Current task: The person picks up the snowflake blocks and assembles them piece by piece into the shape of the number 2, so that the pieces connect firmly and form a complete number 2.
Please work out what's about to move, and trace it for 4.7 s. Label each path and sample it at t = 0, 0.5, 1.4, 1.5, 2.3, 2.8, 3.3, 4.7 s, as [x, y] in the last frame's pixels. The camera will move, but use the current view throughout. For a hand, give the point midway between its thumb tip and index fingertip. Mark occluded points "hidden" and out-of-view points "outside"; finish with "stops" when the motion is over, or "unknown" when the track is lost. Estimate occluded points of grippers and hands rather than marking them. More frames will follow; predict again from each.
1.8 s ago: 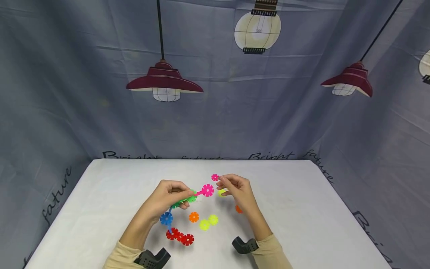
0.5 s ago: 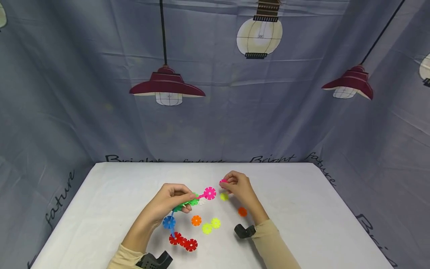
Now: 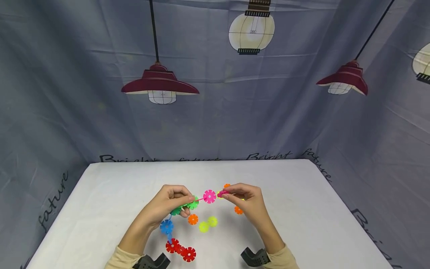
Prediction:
multicolored snowflake block chain: [175, 211] [176, 212] [178, 214] [178, 214] [179, 218] [181, 216] [176, 233] [174, 232]
pink snowflake block: [224, 193] [221, 199] [222, 201] [222, 201] [221, 196] [222, 195] [212, 203] [211, 201]
orange snowflake block: [239, 210] [239, 210] [239, 210] [239, 210] [239, 210] [239, 210] hidden [219, 194]
left hand: [199, 202] [200, 205] [201, 207] [201, 207] [202, 208] [202, 203] [210, 211] [208, 210]
right hand: [227, 195] [225, 202] [226, 204] [226, 205] [224, 199] [225, 198] [217, 205] [225, 194]

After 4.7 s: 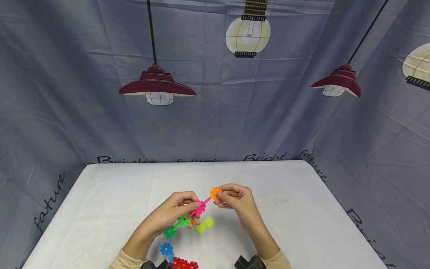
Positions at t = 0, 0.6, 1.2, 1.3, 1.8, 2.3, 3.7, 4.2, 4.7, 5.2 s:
multicolored snowflake block chain: [171, 232] [169, 230] [176, 232] [180, 224] [177, 206] [185, 206] stops
orange snowflake block: [216, 194] [213, 198] [220, 199] [226, 193] [207, 246] [183, 253] [179, 235] [179, 236] [179, 235] [170, 233]
orange snowflake block: [190, 223] [190, 223] [190, 223] [190, 223] [190, 223] [190, 223] [188, 224] [184, 230] [184, 228] [178, 229]
left hand: [205, 210] [204, 210] [208, 210] [205, 210] [176, 208] [184, 200] [182, 234] [183, 234] [182, 233] [175, 230]
right hand: [221, 194] [218, 201] [213, 205] [217, 199] [202, 239] [185, 242] [193, 224] [190, 231] [194, 227] [244, 197]

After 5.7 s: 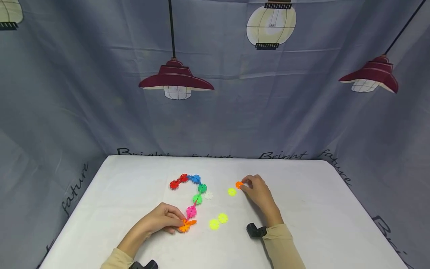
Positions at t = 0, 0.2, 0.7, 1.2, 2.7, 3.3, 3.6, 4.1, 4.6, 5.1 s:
orange snowflake block: [239, 185] [239, 185] [229, 194] [201, 219] [197, 222] stops
yellow snowflake block: [214, 224] [214, 224] [214, 224] [214, 224] hidden [214, 223] [208, 221] [205, 219] stops
right hand: [246, 186] [246, 188] [233, 195] [204, 216] [202, 220] [218, 226] [214, 222] [210, 222] [209, 222] [214, 218]

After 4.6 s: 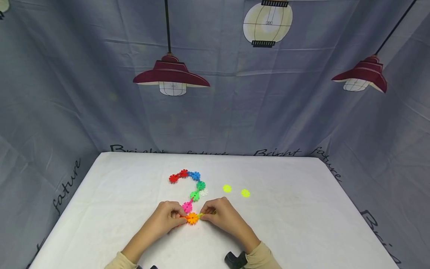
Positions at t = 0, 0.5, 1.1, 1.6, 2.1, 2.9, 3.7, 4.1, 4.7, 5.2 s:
yellow snowflake block: hidden hidden [214, 216] [208, 214] [206, 216] stops
yellow snowflake block: [227, 188] [227, 188] [227, 188] [227, 188] [227, 188] [227, 188] [215, 215] [213, 214] stops
left hand: [191, 222] [190, 221] [197, 218] [201, 218] stops
right hand: [204, 218] [210, 214] [219, 217] [213, 213] [210, 215] [220, 198] [220, 216] [218, 217] stops

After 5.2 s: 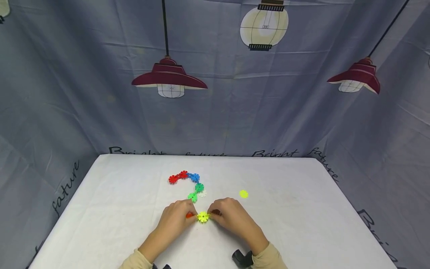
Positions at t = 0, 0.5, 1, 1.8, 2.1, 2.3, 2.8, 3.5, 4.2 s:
yellow snowflake block: [243, 194] [244, 194] [225, 210] [216, 213] stops
white snowflake block: [203, 194] [203, 194] [203, 194] [203, 194] [203, 194] [203, 194] [203, 194] [203, 194] [214, 202]
left hand: [201, 219] [200, 219] [200, 217] [213, 216] stops
right hand: [213, 216] [249, 193] [229, 209] [221, 212] [220, 211] [218, 210] [218, 212] [213, 196] [220, 202]

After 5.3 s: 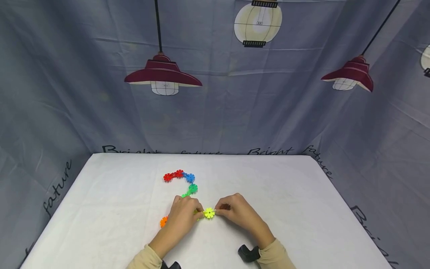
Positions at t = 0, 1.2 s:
multicolored snowflake block chain: [185, 196] [204, 206]
yellow snowflake block: [209, 213] [229, 226]
white snowflake block: [217, 211] [238, 225]
right hand: [219, 214] [232, 231]

